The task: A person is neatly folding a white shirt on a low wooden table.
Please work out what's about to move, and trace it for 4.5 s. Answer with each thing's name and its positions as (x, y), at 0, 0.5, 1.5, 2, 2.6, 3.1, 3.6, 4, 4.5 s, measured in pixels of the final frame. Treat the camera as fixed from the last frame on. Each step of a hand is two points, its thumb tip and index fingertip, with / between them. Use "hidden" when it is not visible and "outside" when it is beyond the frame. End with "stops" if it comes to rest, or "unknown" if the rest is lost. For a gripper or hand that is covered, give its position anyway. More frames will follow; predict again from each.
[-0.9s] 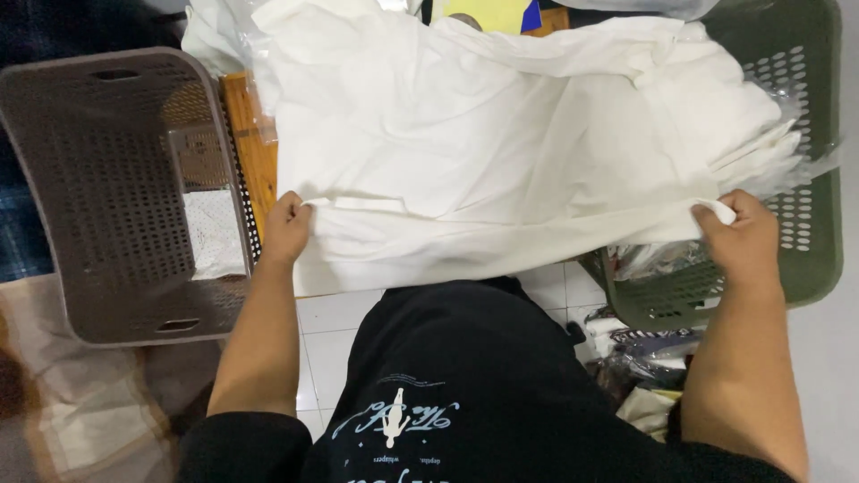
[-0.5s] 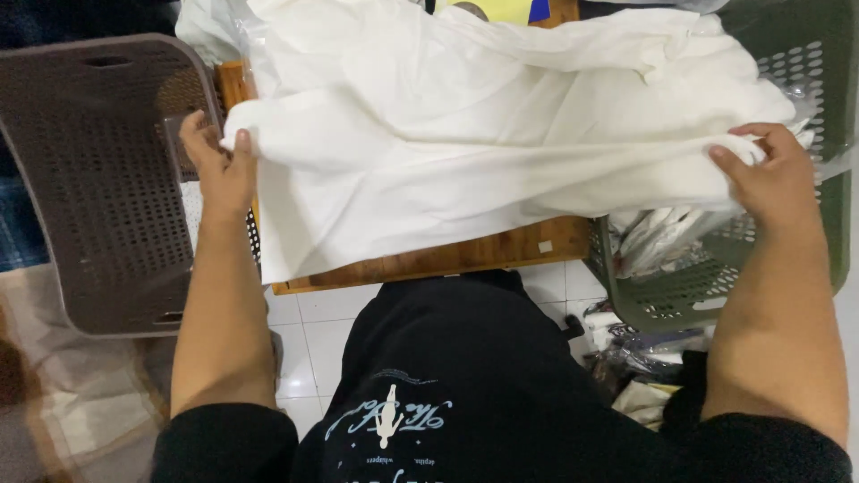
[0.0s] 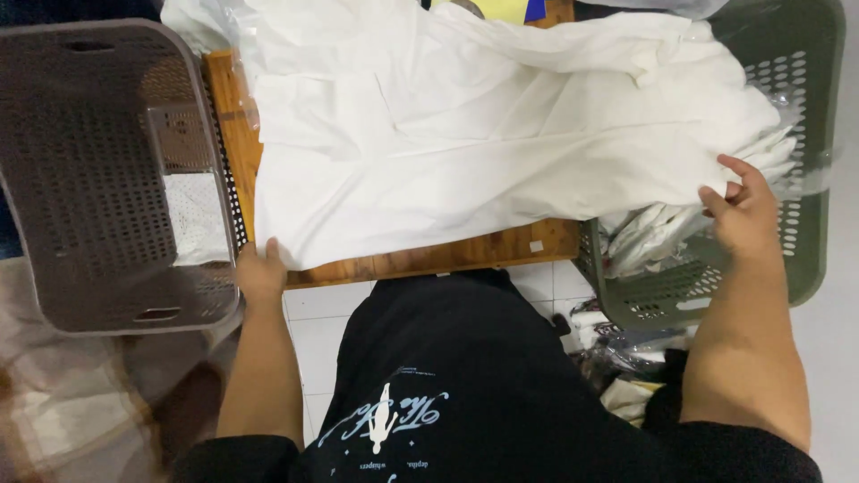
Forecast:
white shirt: (470, 127) (458, 122) (467, 142) (478, 137) (476, 139) (465, 135) (429, 142) (403, 142) (381, 142)
left hand: (271, 242)/(260, 249) (246, 252)/(246, 252) (496, 180)/(498, 161) (524, 164)/(522, 155) (595, 137)/(593, 138) (536, 214)/(552, 168) (372, 191)/(381, 168) (346, 160)/(356, 143) (305, 183)/(287, 161)
right hand: (707, 195)/(721, 160) (685, 198)/(693, 169) (665, 216)/(694, 206) (702, 206)/(707, 199) (698, 215)/(701, 206) (687, 222)/(706, 208) (601, 207)/(610, 182) (502, 168)/(509, 161) (544, 172)/(558, 143)

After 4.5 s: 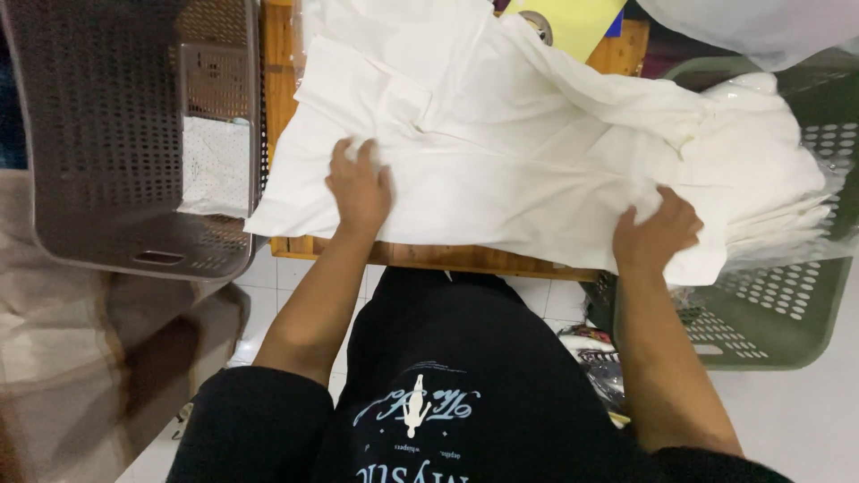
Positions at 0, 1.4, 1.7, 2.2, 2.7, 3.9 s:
white shirt: (476, 145) (467, 125) (457, 144) (439, 153) (450, 139) (479, 143)
left hand: (386, 170)/(372, 143) (299, 251)/(288, 240) (324, 267)/(329, 250) (287, 274)/(285, 269) (300, 262)/(293, 274) (341, 205)/(343, 208)
right hand: (631, 209)/(660, 186) (418, 133)/(420, 93) (406, 123)/(417, 102) (413, 116)/(411, 101) (411, 113)/(418, 85) (451, 199)/(470, 198)

